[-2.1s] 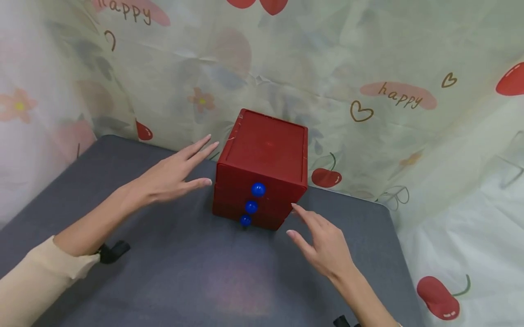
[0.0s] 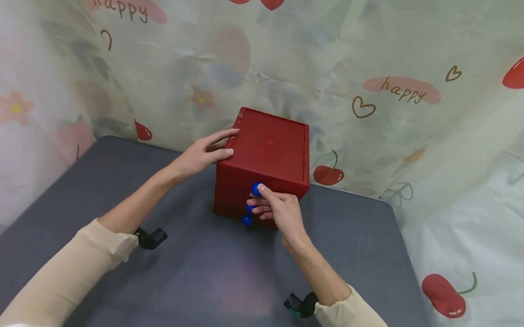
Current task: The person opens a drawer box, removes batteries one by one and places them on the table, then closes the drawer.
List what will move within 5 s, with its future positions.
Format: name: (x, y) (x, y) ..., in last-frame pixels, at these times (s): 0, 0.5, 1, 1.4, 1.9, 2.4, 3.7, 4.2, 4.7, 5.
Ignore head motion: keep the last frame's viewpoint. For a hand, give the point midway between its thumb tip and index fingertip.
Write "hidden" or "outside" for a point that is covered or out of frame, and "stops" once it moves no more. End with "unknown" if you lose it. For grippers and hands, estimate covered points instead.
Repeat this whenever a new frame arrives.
red drawer with blue knob: (260, 184) (259, 190) (259, 196) (257, 199) (256, 203) (254, 208) (254, 213) stops
right hand: (256, 191) (255, 200) (253, 209) (251, 215) (249, 222) (249, 228) (247, 244) (257, 247) unknown

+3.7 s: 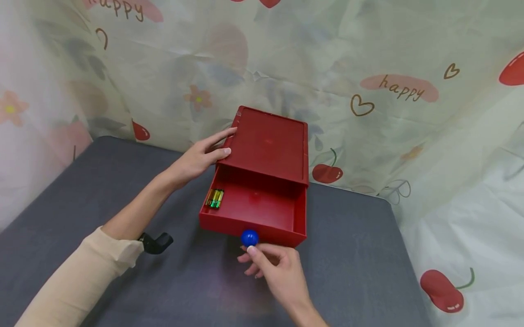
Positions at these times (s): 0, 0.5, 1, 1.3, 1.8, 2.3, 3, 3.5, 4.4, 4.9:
right hand: (246, 244) (257, 247) unknown

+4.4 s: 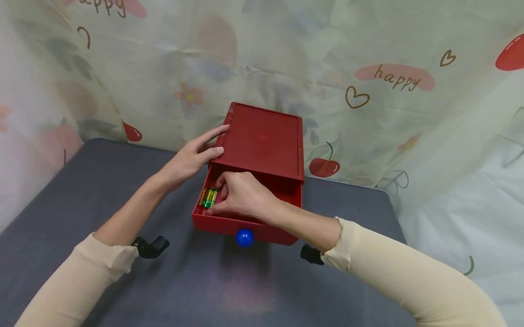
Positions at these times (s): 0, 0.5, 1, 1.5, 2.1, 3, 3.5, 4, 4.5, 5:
green and gold battery: (214, 198) (215, 197) (220, 197) (230, 199) (250, 192) (287, 182) (310, 181) (317, 186) (315, 192) (308, 197)
right hand: (213, 197) (215, 198) (221, 199) (230, 199) (250, 193) (288, 183) (308, 182) (316, 186) (314, 191) (307, 196)

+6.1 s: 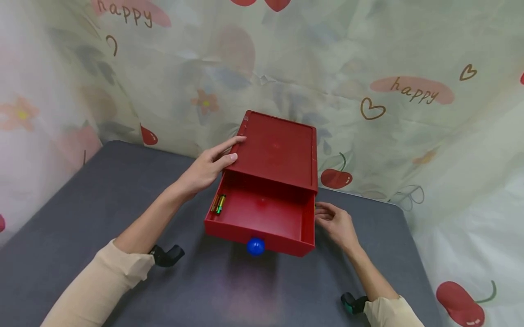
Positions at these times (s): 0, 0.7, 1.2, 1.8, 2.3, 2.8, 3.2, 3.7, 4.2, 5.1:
right hand: (311, 209) (307, 209) (307, 211) (307, 209) (313, 201) (321, 190) (330, 183) (332, 181) (320, 182) (276, 193)

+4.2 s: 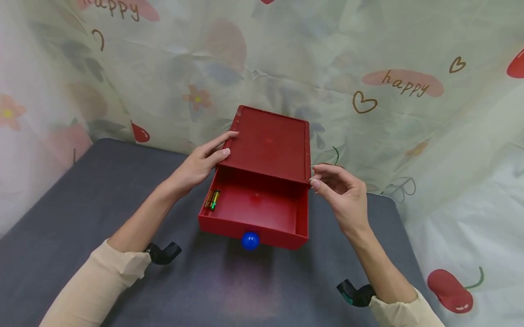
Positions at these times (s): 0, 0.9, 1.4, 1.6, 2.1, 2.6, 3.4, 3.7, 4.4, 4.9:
right hand: (312, 177) (268, 188) (250, 188) (244, 189) (233, 194) (226, 196) (219, 199) stops

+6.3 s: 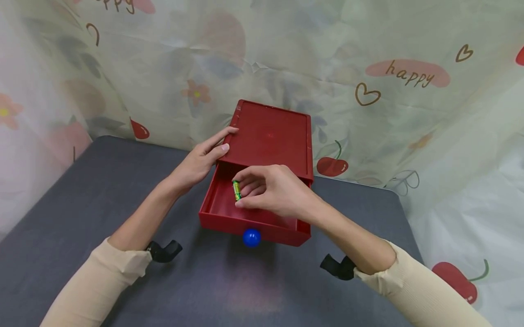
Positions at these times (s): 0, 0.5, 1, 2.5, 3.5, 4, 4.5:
green and gold battery: (237, 191) (249, 186) (273, 177) (320, 174) (332, 181) (331, 184) (327, 190)
right hand: (236, 193) (249, 189) (272, 180) (319, 176) (330, 182) (329, 184) (324, 190)

